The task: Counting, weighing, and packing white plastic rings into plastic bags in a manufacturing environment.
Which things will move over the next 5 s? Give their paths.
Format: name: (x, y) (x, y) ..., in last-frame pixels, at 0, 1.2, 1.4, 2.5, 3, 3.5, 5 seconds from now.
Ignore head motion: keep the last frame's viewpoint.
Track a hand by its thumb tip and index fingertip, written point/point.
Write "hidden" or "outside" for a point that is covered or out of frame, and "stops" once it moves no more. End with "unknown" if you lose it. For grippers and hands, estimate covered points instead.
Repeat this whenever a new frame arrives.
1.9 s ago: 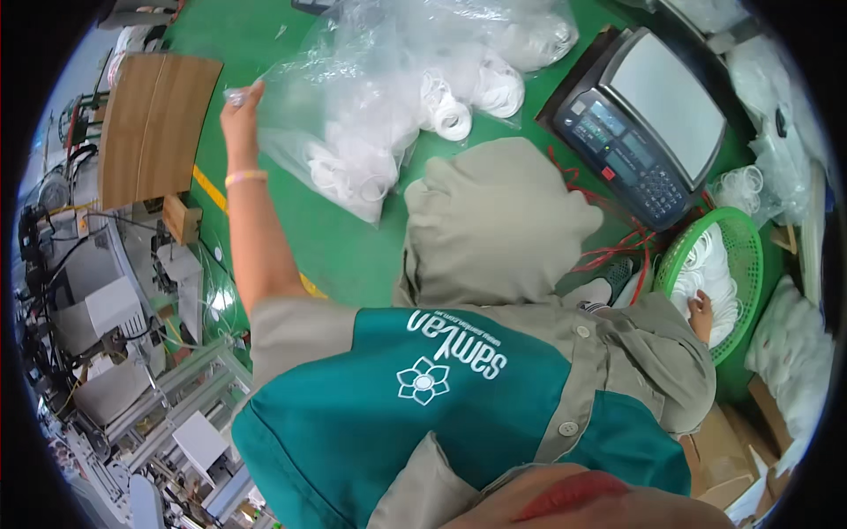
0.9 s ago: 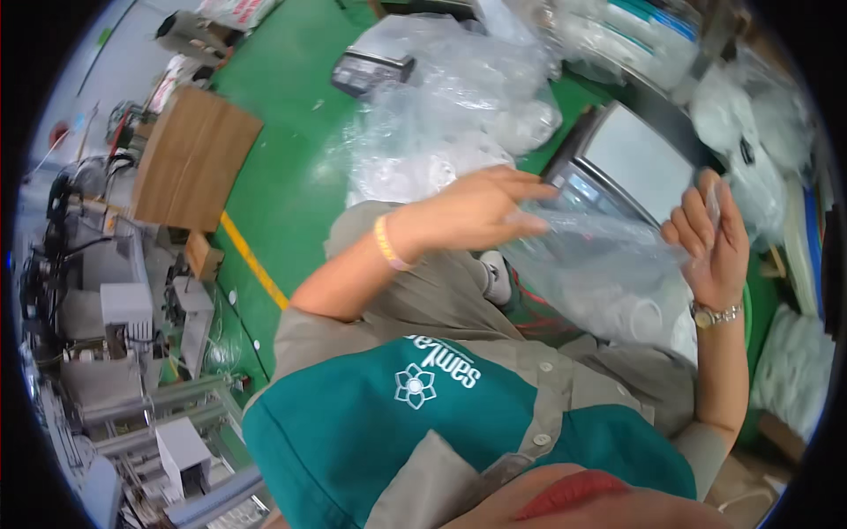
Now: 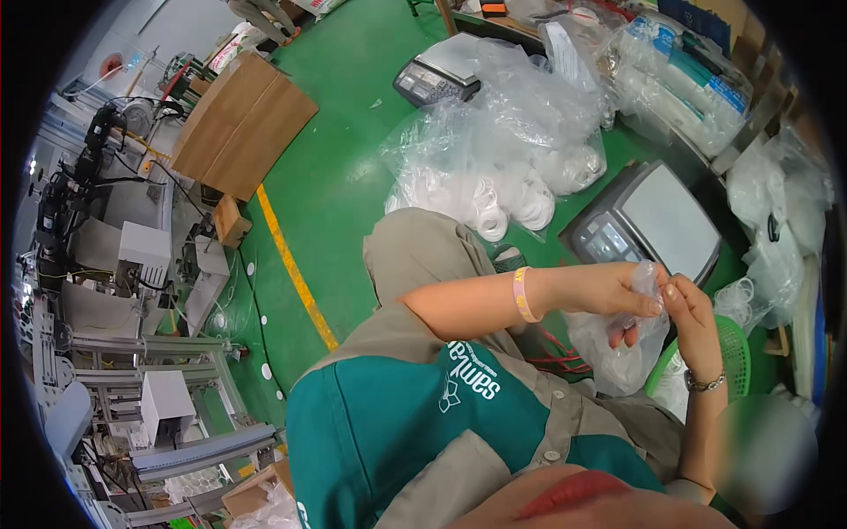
clear plastic bag of white rings: (619, 344) (612, 332) (608, 338) (623, 306) hidden hidden hidden
clear plastic bag of white rings: (421, 188) (421, 188) (421, 188) (421, 188) (421, 188) (487, 188) (716, 382)
left hand: (662, 310)/(662, 304) (653, 271)/(673, 257) (659, 298)/(667, 286) (692, 283)/(700, 286) (533, 165)/(534, 123) (478, 132)/(465, 135) (624, 315)/(599, 315)
right hand: (668, 286)/(660, 296) (673, 285)/(673, 263) (689, 297)/(678, 297) (638, 317)/(648, 286) unknown

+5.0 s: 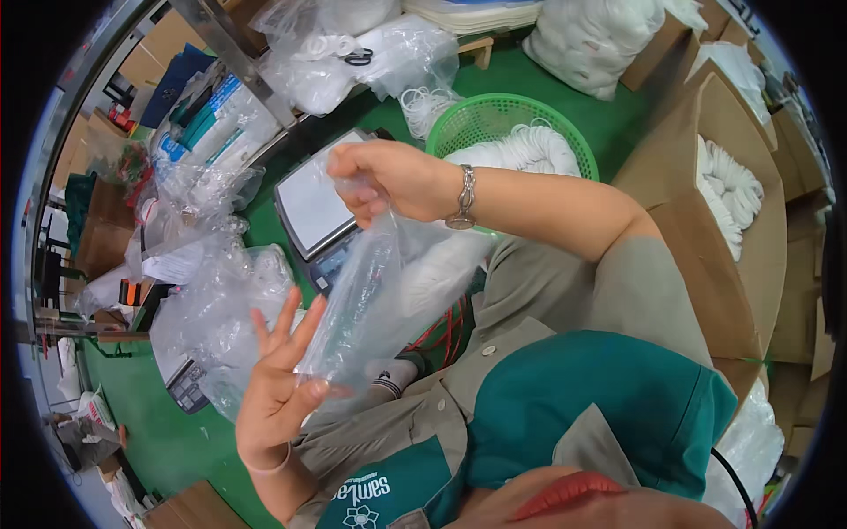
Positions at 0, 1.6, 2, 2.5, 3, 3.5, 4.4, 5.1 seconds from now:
clear plastic bag of white rings: (397, 284) (353, 296) (342, 313) (370, 315) (375, 339) (364, 339) (411, 306) (430, 329)
clear plastic bag of white rings: (269, 418) (269, 418) (269, 418) (269, 418) (269, 418) (269, 418) (269, 418) (325, 354)
left hand: (329, 383)/(339, 390) (342, 261)/(339, 283) (350, 292)/(323, 278) (328, 280)/(315, 268) (349, 317)/(333, 327) (376, 333)/(327, 308) (349, 329)/(326, 307) (338, 351)/(289, 344)
right hand: (333, 168)/(347, 178) (352, 252)/(354, 241) (374, 300)/(314, 266) (351, 282)/(357, 287) (353, 309)/(371, 303) (368, 309)/(345, 304) (448, 274)/(409, 272) (334, 364)/(290, 347)

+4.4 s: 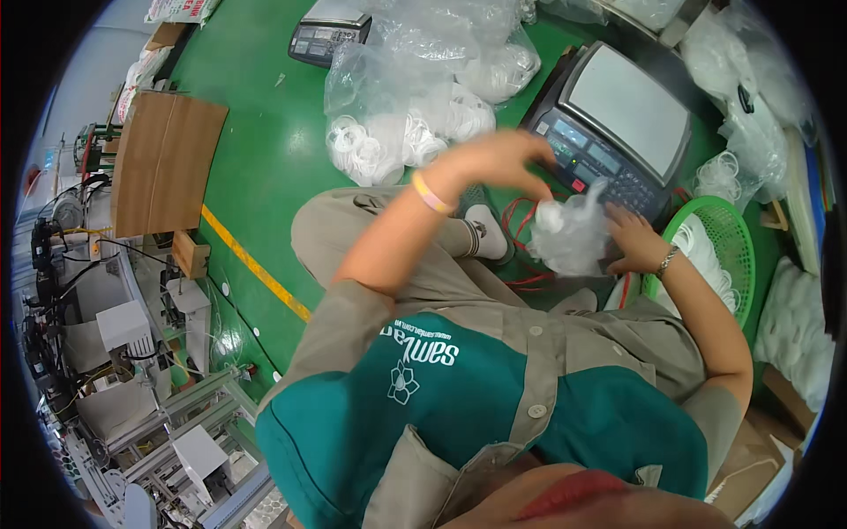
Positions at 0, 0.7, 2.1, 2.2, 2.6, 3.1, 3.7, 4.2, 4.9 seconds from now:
clear plastic bag of white rings: (569, 235) (554, 286) stops
clear plastic bag of white rings: (361, 148) (548, 190) (624, 316) (655, 298) (697, 305) (689, 330) (746, 396) (738, 301) (632, 244)
left hand: (542, 188)/(549, 152) (592, 224)/(587, 161) (489, 102)/(604, 134) (561, 167)/(614, 123) (599, 241)/(603, 237) (600, 197)/(601, 159) (604, 188)/(612, 176) (520, 190)/(493, 178) (620, 226)/(627, 209)
right hand: (613, 264)/(601, 222) (549, 209)/(539, 144) (676, 153)/(661, 160) (673, 184)/(666, 176) (627, 213)/(615, 198) (597, 245)/(607, 202) (627, 182)/(617, 196) (640, 244)/(650, 251) (587, 237)/(579, 218)

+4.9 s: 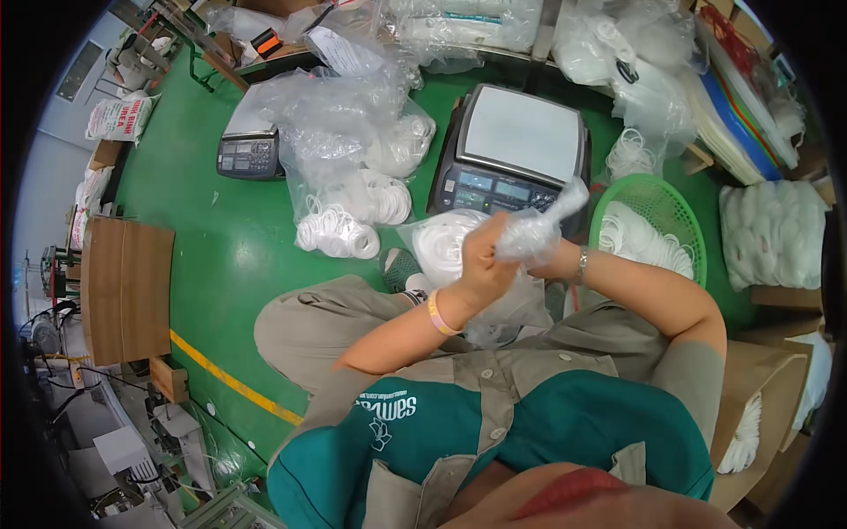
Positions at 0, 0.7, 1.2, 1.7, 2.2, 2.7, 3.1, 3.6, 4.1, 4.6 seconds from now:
clear plastic bag of white rings: (474, 258) (478, 280) (459, 281) stops
clear plastic bag of white rings: (333, 229) (333, 229) (333, 229) (348, 212) (497, 216) (538, 256) (539, 204) (516, 251) (519, 274) (512, 272)
left hand: (525, 245)/(529, 227) (469, 347)/(457, 325) (400, 182)/(392, 155) (368, 154)/(361, 152) (419, 197)/(412, 176) (465, 170)/(475, 103) (448, 187)/(438, 159) (444, 161)/(486, 182) (529, 225)/(525, 223) (497, 207)/(496, 187)
right hand: (510, 265)/(495, 253) (534, 148)/(512, 154) (567, 147)/(545, 158) (524, 199)/(512, 185) (542, 188)/(525, 165) (661, 209)/(627, 172) (702, 136)/(695, 139) (567, 153)/(564, 160) (527, 213)/(520, 208) (511, 243)/(509, 221)

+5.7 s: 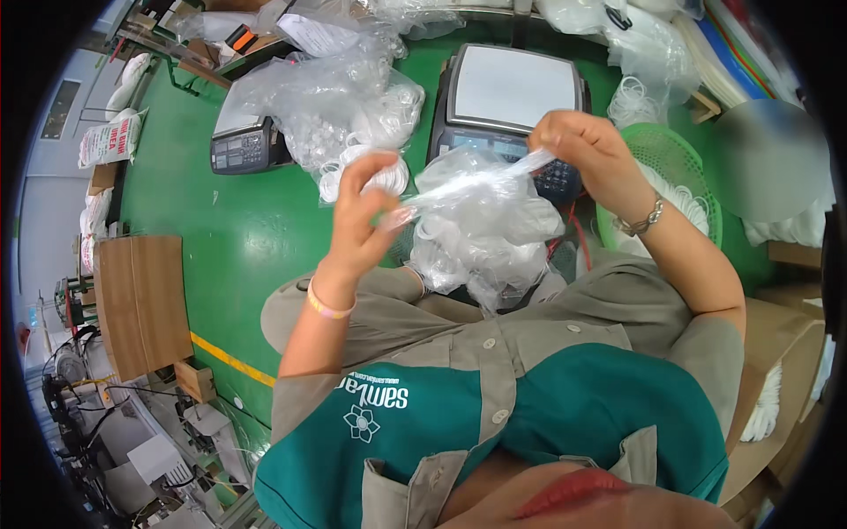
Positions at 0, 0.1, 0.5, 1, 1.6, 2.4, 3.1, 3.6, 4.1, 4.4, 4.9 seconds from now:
clear plastic bag of white rings: (483, 212) (467, 213) (461, 212) (505, 255) (493, 235) (550, 257) stops
clear plastic bag of white rings: (357, 172) (357, 172) (357, 172) (357, 172) (352, 171) (449, 170) (477, 222) (490, 228) (514, 233) (491, 240) (470, 241)
left hand: (419, 213)/(402, 206) (456, 205)/(445, 184) (532, 197)/(535, 185) (505, 273)/(523, 237) (319, 128)/(313, 119) (319, 137)/(303, 118) (288, 243)/(373, 176) (515, 253)/(518, 203) (454, 203)/(449, 191) (473, 218)/(453, 183) (451, 196)/(430, 187)
right hand: (541, 142)/(541, 160) (519, 175)/(516, 178) (519, 231)/(492, 185) (562, 242)/(530, 219) (545, 218)/(523, 205) (573, 151)/(573, 123) (566, 127)/(585, 133) (495, 228)/(487, 219) (501, 184)/(502, 184) (492, 221)/(466, 181) (470, 194)/(478, 216)

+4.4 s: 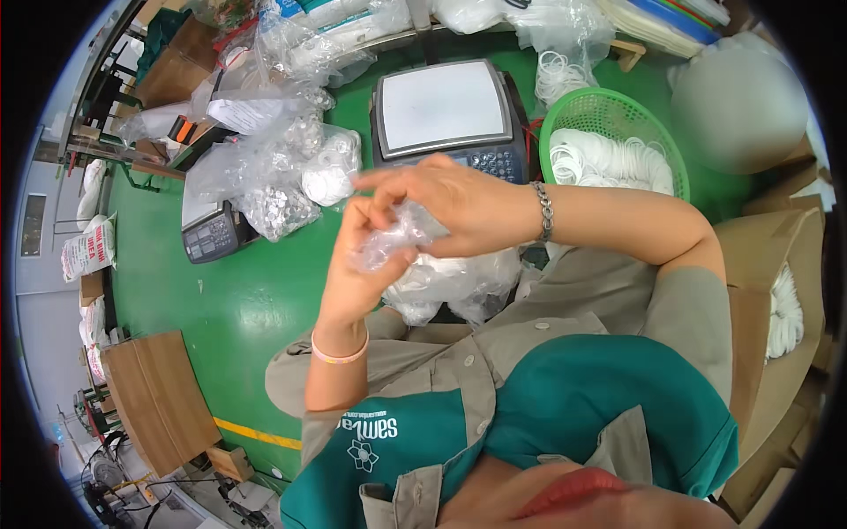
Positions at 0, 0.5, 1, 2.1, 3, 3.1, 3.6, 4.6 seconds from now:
clear plastic bag of white rings: (430, 264) (411, 272) (409, 251) (430, 239) (459, 246) (487, 242) stops
clear plastic bag of white rings: (330, 168) (330, 168) (330, 168) (330, 168) (318, 168) (311, 165) (381, 216) (425, 166)
left hand: (411, 249)/(381, 224) (386, 236)/(360, 235) (357, 276)/(330, 282) (483, 272)/(482, 248) (268, 141)/(267, 140) (285, 127)/(288, 125) (386, 328)/(389, 320) (230, 196)/(219, 191)
right hand: (430, 245)/(389, 220) (396, 230)/(415, 245) (440, 199)/(451, 212) (472, 248)/(457, 234) (494, 229)/(466, 220) (464, 194)/(416, 164) (458, 181)/(442, 181) (516, 59)/(518, 47)

